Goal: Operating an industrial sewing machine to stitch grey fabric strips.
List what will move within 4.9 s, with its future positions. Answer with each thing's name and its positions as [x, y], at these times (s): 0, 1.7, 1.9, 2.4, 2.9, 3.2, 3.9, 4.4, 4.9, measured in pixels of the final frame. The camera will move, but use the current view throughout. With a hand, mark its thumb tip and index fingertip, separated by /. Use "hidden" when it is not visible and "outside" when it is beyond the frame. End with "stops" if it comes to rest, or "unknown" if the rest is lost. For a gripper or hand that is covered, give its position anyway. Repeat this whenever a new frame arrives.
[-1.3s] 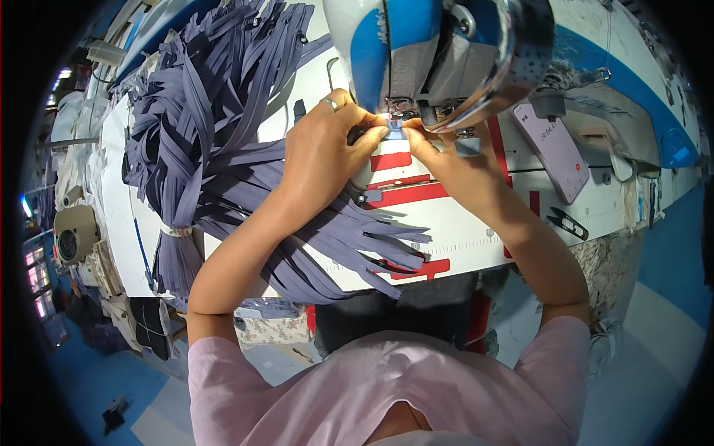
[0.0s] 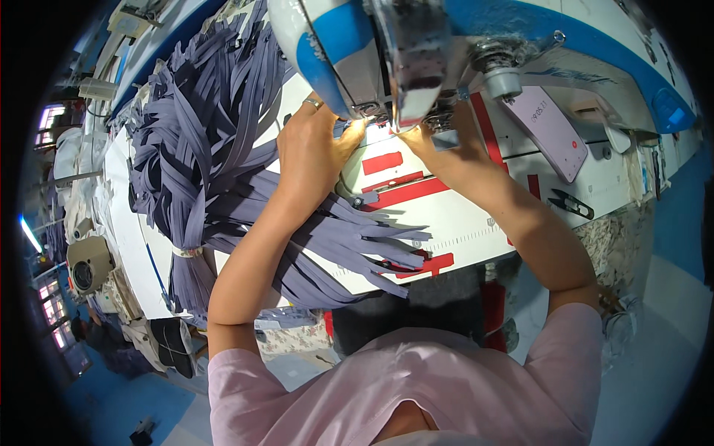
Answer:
grey zipper strip: [357, 198] [351, 204] [349, 196] [361, 149] [351, 146] [335, 147] [367, 143] [376, 143] [379, 134]
left hand: [357, 128]/[347, 111] [331, 208]/[337, 190] [329, 189]/[326, 180] [348, 151]/[344, 140] [351, 172]/[337, 160] [345, 182]/[339, 168] [353, 143]/[344, 132] [370, 153]/[360, 141] [368, 141]/[356, 133]
right hand: [393, 130]/[392, 109] [412, 134]/[411, 117] [415, 131]/[413, 114] [410, 155]/[392, 135] [417, 147]/[397, 134] [396, 156]/[389, 135] [400, 146]/[406, 139] [401, 149]/[403, 141] [406, 142]/[406, 132]

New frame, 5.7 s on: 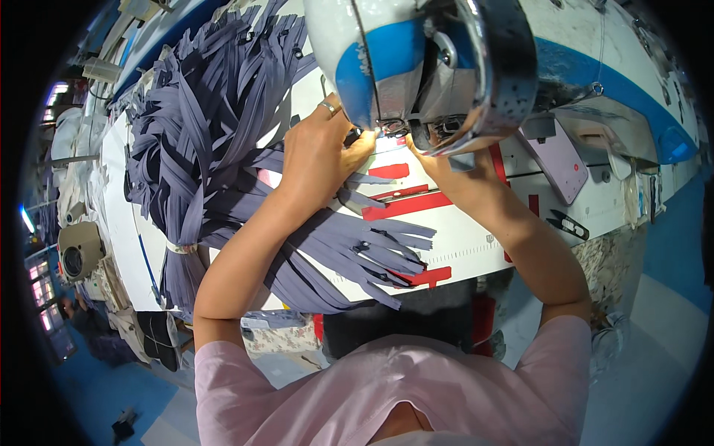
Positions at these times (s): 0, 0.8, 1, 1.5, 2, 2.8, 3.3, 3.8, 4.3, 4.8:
grey zipper strip: [353, 137] [351, 139] [352, 136] [352, 137] [351, 135] [324, 83] hidden hidden hidden hidden
grey zipper strip: [348, 190] [348, 190] [348, 190] [348, 190] [348, 190] [328, 177] [372, 160] [382, 152] [387, 142] [386, 142]
left hand: [365, 140]/[359, 126] [364, 143]/[359, 125] [364, 142]/[357, 123] [363, 142]/[352, 128] [362, 140]/[352, 123] [338, 100]/[329, 87] [359, 170]/[355, 156] [366, 158]/[367, 149] [375, 151]/[373, 141] [376, 139]/[351, 133]
right hand: [422, 143]/[414, 122] [430, 152]/[416, 125] [427, 150]/[414, 118] [424, 149]/[422, 131] [424, 159]/[414, 130] [388, 184]/[385, 164] [405, 169]/[394, 154] [412, 163]/[412, 153] [411, 147]/[417, 134] [411, 144]/[414, 128]

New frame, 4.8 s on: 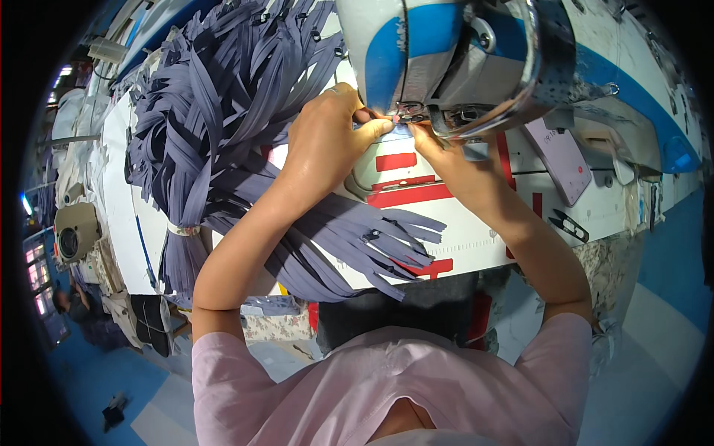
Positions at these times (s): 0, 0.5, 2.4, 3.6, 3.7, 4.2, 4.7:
grey zipper strip: [396, 130] [361, 122] hidden hidden hidden hidden hidden
grey zipper strip: hidden hidden hidden hidden [387, 183] [384, 145] [387, 148]
left hand: [386, 127]/[361, 121] [377, 125]/[355, 118] [385, 114]/[373, 106] [379, 199]/[367, 184] [383, 194]/[372, 177] [368, 152]/[361, 142] [373, 159]/[370, 148]
right hand: [420, 134]/[425, 119] [435, 137]/[417, 115] [458, 135]/[431, 122] [426, 123]/[436, 112] [420, 135]/[425, 129] [413, 159]/[404, 142] [410, 166]/[412, 146]

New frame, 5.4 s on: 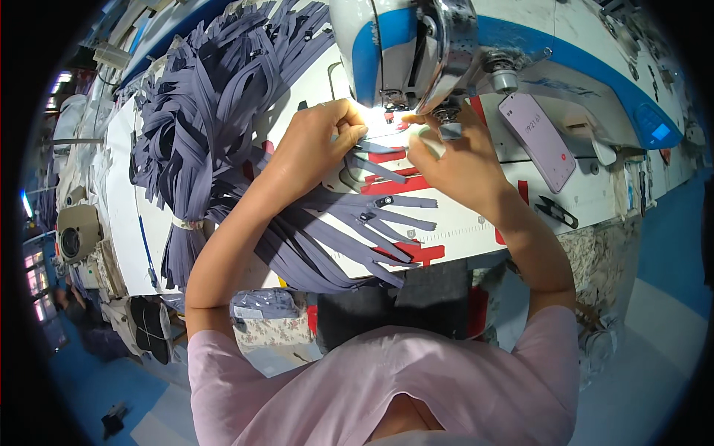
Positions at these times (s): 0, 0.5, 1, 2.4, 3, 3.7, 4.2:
grey zipper strip: [359, 153] [372, 140] [385, 141] [280, 153] [275, 161] [270, 159] [272, 153]
left hand: [363, 130]/[354, 125] [358, 133]/[359, 124] [384, 154]/[366, 138] [387, 142]/[380, 132] [388, 148]/[384, 139] [374, 122]/[370, 115] [375, 122]/[367, 110]
right hand: [410, 142]/[418, 124] [400, 154]/[391, 137] [410, 149]/[400, 137] [408, 152]/[408, 140] [415, 154]/[415, 143] [409, 124]/[411, 112] [403, 126]/[408, 106]

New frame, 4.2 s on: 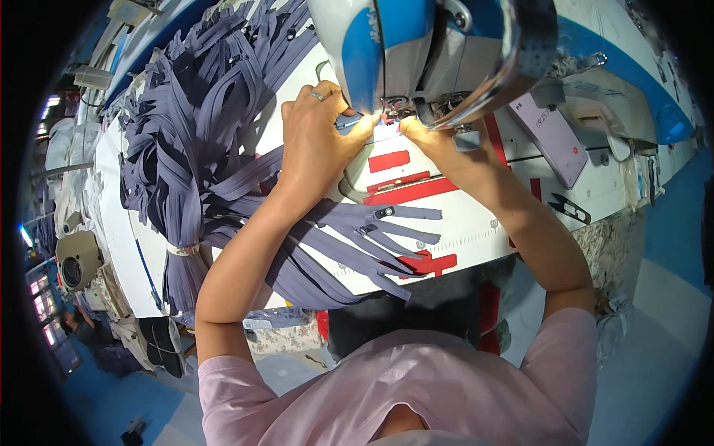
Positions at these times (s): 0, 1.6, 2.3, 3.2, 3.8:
grey zipper strip: hidden hidden hidden [377, 134] [396, 128]
left hand: [371, 124]/[361, 111] [367, 119]/[354, 109] [358, 105]/[347, 96] [365, 148]/[361, 133] [380, 135]/[371, 129]
right hand: [402, 127]/[405, 105] [423, 137]/[408, 109] [415, 125]/[420, 120] [403, 147]/[398, 136] [432, 142]/[408, 120]

